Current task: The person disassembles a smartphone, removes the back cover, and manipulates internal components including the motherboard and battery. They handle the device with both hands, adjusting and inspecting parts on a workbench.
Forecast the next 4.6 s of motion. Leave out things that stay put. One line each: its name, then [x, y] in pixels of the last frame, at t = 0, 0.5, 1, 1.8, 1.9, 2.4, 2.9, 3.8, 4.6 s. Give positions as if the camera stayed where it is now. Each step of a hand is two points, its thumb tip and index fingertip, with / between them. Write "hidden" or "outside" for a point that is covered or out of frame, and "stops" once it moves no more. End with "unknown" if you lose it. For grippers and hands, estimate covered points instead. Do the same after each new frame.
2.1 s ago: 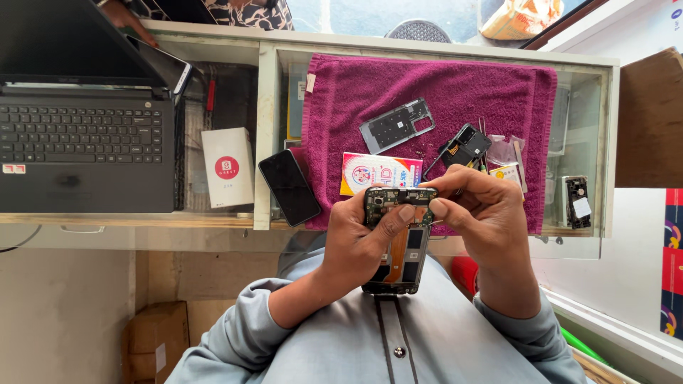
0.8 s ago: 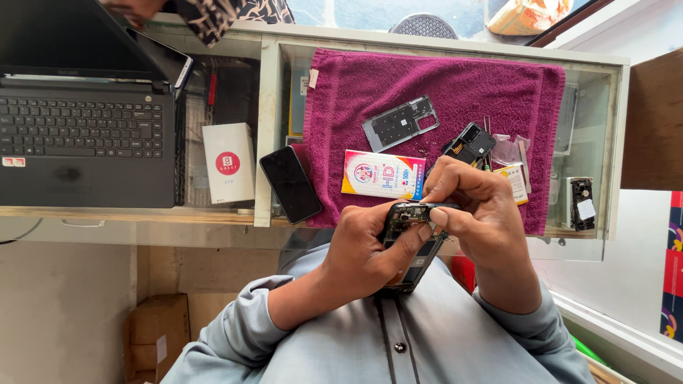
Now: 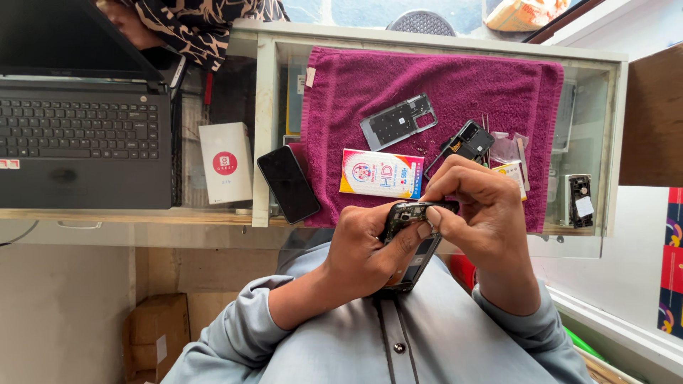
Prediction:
left hand: [424, 228]/[422, 237] [420, 232]/[415, 238] [400, 217]/[404, 212] [395, 212]/[403, 209] [395, 208]/[405, 198] [402, 197]/[401, 183] [385, 185]/[387, 169] [382, 175]/[389, 172] [366, 164]/[375, 167]
right hand: [429, 213]/[429, 207] [431, 214]/[430, 210] [426, 213]/[427, 210] [420, 190]/[419, 189] [419, 184]/[418, 181] [424, 175]/[414, 162] [423, 178]/[409, 165] [413, 176]/[412, 173] [422, 181]/[407, 170]

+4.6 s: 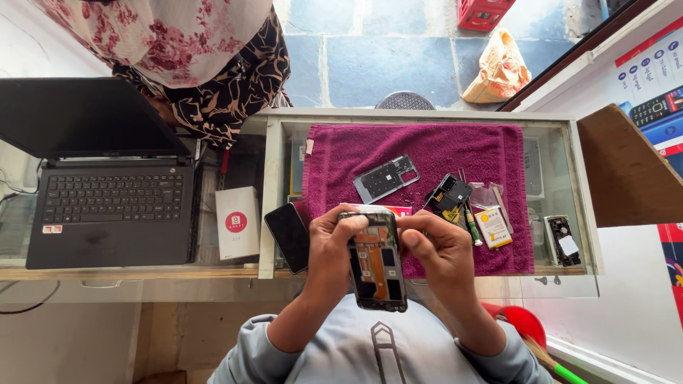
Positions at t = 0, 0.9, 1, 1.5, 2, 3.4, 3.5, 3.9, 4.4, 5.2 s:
left hand: [359, 222]/[366, 224] [370, 209]/[379, 209] [369, 209]/[378, 208] [358, 212]/[380, 204] [357, 201]/[385, 206] [342, 251]/[352, 244] [348, 251]/[353, 242] [356, 248]/[348, 238] [359, 245]/[348, 230] [394, 210]/[390, 201]
right hand: [406, 233]/[394, 225] [402, 253]/[397, 243] [402, 250]/[396, 239] [410, 242]/[404, 235] [432, 229]/[421, 223] [393, 274]/[398, 228] [395, 269]/[400, 223] [403, 259]/[404, 221] [429, 230]/[439, 213] [466, 232]/[475, 233]

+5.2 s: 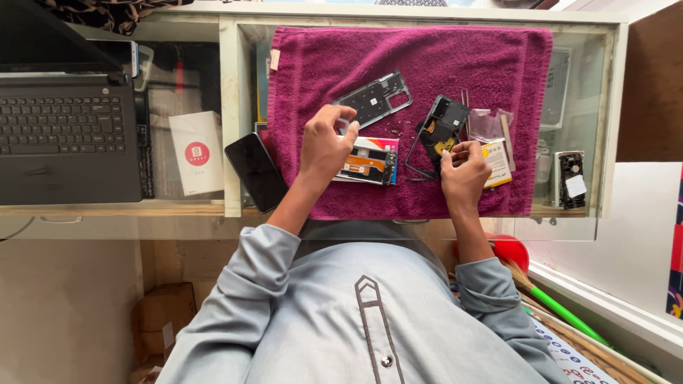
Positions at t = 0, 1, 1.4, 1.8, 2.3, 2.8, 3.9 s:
left hand: [356, 124]/[352, 113] [414, 157]/[417, 140] [408, 157]/[414, 142] [402, 155]/[409, 139] [403, 157]/[410, 140] [405, 158]/[410, 140] [415, 163]/[415, 153]
right hand: [445, 150]/[455, 151] [442, 150]/[457, 145] [439, 153]/[446, 136] [443, 157]/[444, 140] [436, 158]/[441, 143] [435, 159]/[443, 147] [445, 162]/[452, 152]

